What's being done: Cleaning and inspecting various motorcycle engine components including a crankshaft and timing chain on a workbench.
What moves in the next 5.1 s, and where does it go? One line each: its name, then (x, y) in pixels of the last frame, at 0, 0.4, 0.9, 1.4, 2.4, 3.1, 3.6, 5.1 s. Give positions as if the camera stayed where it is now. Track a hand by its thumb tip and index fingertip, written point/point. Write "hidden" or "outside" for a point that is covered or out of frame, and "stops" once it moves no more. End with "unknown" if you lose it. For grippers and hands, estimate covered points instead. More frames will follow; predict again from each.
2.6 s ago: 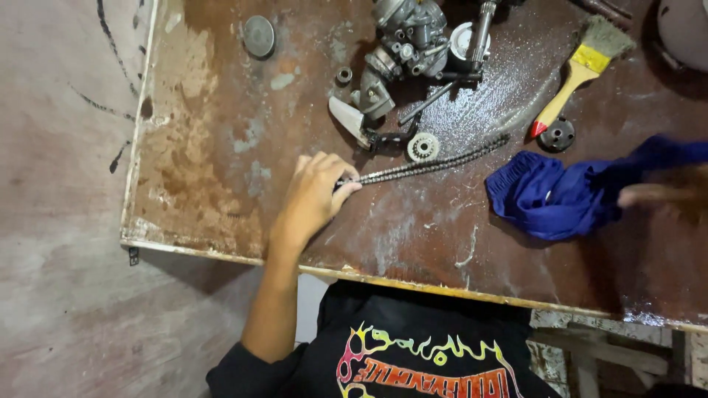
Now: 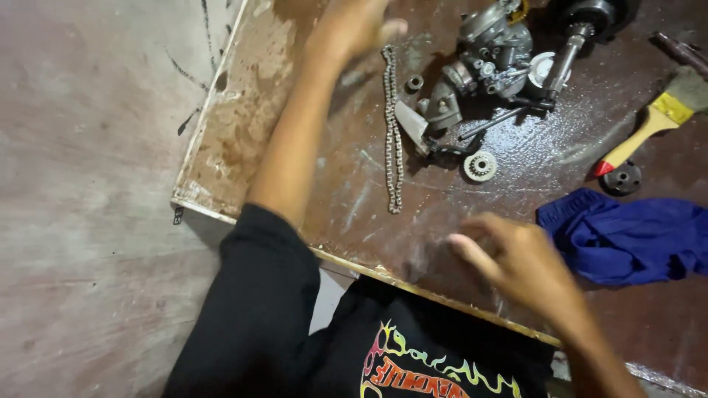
metal timing chain: (393, 133) (399, 117) (390, 85) (369, 76) stops
grey metal carburetor: (481, 61) (481, 61) (481, 61) (501, 38) outside outside stops
steel crankshaft: (589, 17) (589, 17) (589, 17) (589, 17) outside (619, 105) (599, 108) (599, 146)
brown sandpaper piece: (680, 51) (680, 51) (680, 51) (680, 51) (680, 51) (680, 51) (680, 51) outside
round silver piston: (545, 71) (545, 71) (545, 71) (545, 71) (545, 71) (545, 71) (566, 7) (556, 7)
long black rod: (527, 103) (527, 103) (527, 103) (527, 103) (527, 103) (527, 103) (549, 37) (506, 44)
right hand: (458, 245)/(460, 227) (599, 279)/(620, 253) (623, 270)/(629, 256) (598, 85)/(632, 60) (602, 22)/(625, 32) (600, 153)/(627, 163) (568, 158)/(589, 169) outside

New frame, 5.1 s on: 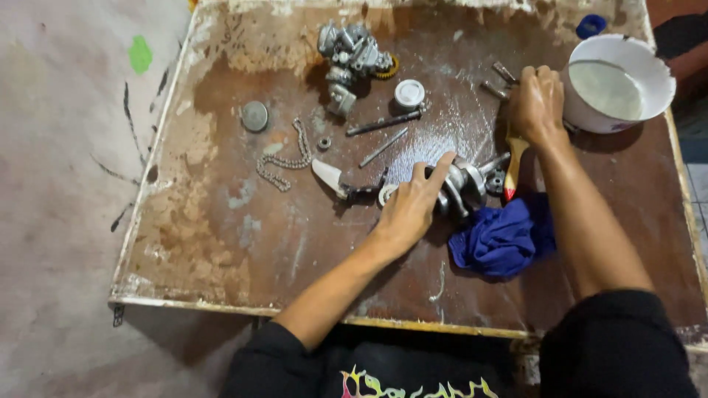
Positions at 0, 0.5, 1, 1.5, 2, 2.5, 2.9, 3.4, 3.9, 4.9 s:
steel crankshaft: (459, 185) (458, 186) (450, 171) (435, 140) (435, 136) (429, 126) stops
brown sandpaper piece: (503, 80) (510, 185) (509, 169) (482, 148) (467, 167) (459, 164) (453, 167) (451, 165) (450, 165) (455, 173)
left hand: (421, 199)/(446, 150) (458, 224)/(430, 162) (452, 212)/(435, 149) (437, 176)/(423, 119) (443, 170)/(422, 114) (464, 184)/(445, 160) (447, 171)/(454, 152) (440, 167)/(445, 154) (443, 172)/(446, 157) (445, 163)/(451, 168)
right hand: (516, 96)/(524, 93) (486, 194)/(497, 191) (474, 166)/(486, 168) (489, 159)/(478, 168) (480, 178)/(479, 172) (470, 179)/(480, 168) (472, 177)/(480, 174) (472, 181)/(468, 163) (472, 181)/(471, 162) (447, 175)/(471, 149)

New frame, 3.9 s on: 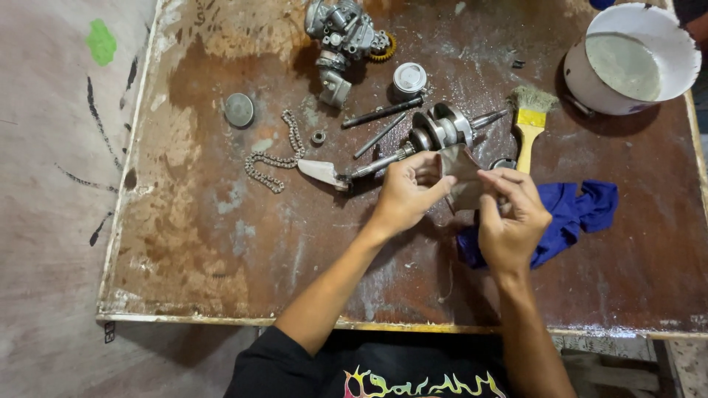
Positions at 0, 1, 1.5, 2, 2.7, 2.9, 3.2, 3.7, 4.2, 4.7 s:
brown sandpaper piece: (461, 177) (467, 187) (450, 197) (457, 197) (437, 196) (448, 193) (462, 179) (464, 188) (475, 187) (515, 178)
left hand: (452, 181)/(455, 163) (455, 174)/(461, 176) (443, 170)/(446, 169) (449, 181)/(456, 179) (439, 171)/(446, 163) (445, 178)/(451, 154) (443, 180)/(451, 155) (445, 192)/(456, 173) (452, 180)/(449, 180) (445, 176)/(440, 172)
right hand: (485, 192)/(484, 172) (457, 186)/(483, 156) (453, 197)/(448, 191) (479, 179)/(467, 202) (450, 196)/(446, 179) (441, 206)/(447, 169) (469, 197)/(463, 165) (460, 198)/(465, 183) (483, 195)/(489, 183) (495, 194)/(487, 183)

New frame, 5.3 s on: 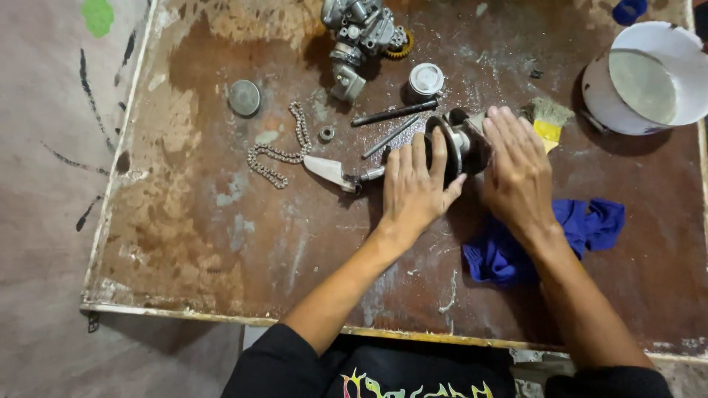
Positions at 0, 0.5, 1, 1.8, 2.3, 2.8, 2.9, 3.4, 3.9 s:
steel crankshaft: (457, 144) (449, 136) (464, 129) (461, 129) (446, 126) (444, 125) stops
brown sandpaper piece: (480, 128) (477, 174) (476, 154) (508, 118) (486, 112) (474, 113) (477, 123) (474, 106) (470, 119)
left hand: (461, 177)/(434, 129) (459, 168)/(422, 125) (470, 162)/(426, 119) (465, 150)/(421, 115) (468, 143)/(419, 114) (467, 146)/(419, 117) (465, 148)/(417, 112) (461, 144)/(419, 108) (464, 142)/(413, 110)
right hand: (493, 160)/(484, 122) (481, 194)/(471, 166) (479, 172)/(478, 155) (503, 136)/(508, 110) (466, 116)/(498, 90) (469, 114)/(480, 129) (469, 120)/(480, 132) (468, 102)/(486, 128) (464, 116)/(483, 130)

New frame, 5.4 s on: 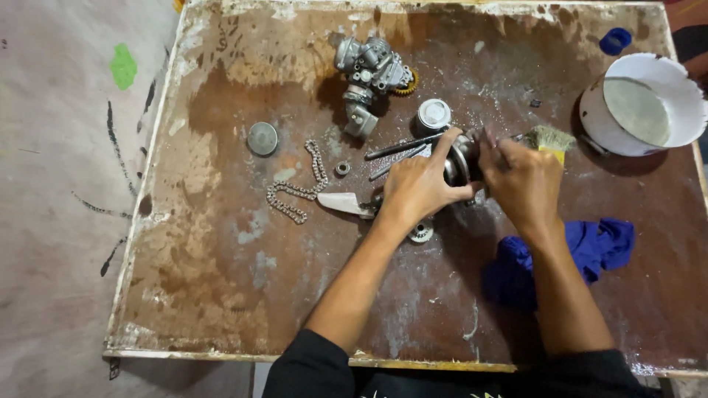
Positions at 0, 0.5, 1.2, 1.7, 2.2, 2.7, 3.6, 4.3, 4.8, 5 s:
brown sandpaper piece: (491, 148) (493, 149) (502, 165) (488, 161) (491, 135) (483, 142) (490, 167) (472, 166) stops
left hand: (474, 192)/(452, 126) (482, 199)/(449, 129) (476, 200)/(445, 129) (473, 201)/(442, 127) (478, 196)/(443, 127) (479, 198)/(440, 128) (473, 205)/(442, 136) (441, 180)/(439, 133) (443, 167)/(440, 128) (454, 177)/(441, 130)
right hand: (481, 147)/(493, 161) (484, 147)/(499, 166) (492, 161)/(497, 155) (477, 152)/(490, 170) (481, 138)/(491, 150) (476, 145)/(492, 158) (486, 168)/(492, 167) (483, 159)/(505, 142) (458, 182)/(474, 157) (463, 180)/(477, 163)

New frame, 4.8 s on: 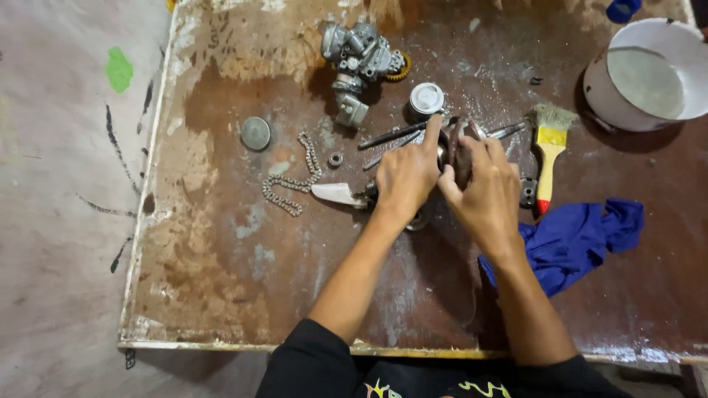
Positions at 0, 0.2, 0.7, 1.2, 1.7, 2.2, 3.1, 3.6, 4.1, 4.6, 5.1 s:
brown sandpaper piece: (460, 153) (462, 157) (472, 137) (462, 131) (468, 162) (478, 164) (484, 160) (474, 147) (477, 140) stops
left hand: (437, 156)/(431, 116) (448, 165)/(433, 119) (446, 168)/(430, 114) (431, 156)/(434, 110) (448, 162)/(433, 116) (462, 182)/(432, 123) (465, 186)/(432, 123) (464, 186)/(434, 118) (463, 187)/(428, 127) (440, 173)/(431, 124) (457, 196)/(428, 117)
right hand: (448, 169)/(463, 143) (453, 167)/(468, 149) (466, 150)/(470, 141) (463, 147)/(465, 138) (467, 158)/(472, 153) (473, 161)/(476, 154) (475, 161)/(479, 154) (477, 163)/(476, 149) (480, 162)/(480, 151) (479, 157)/(477, 148) (496, 149)/(498, 143)

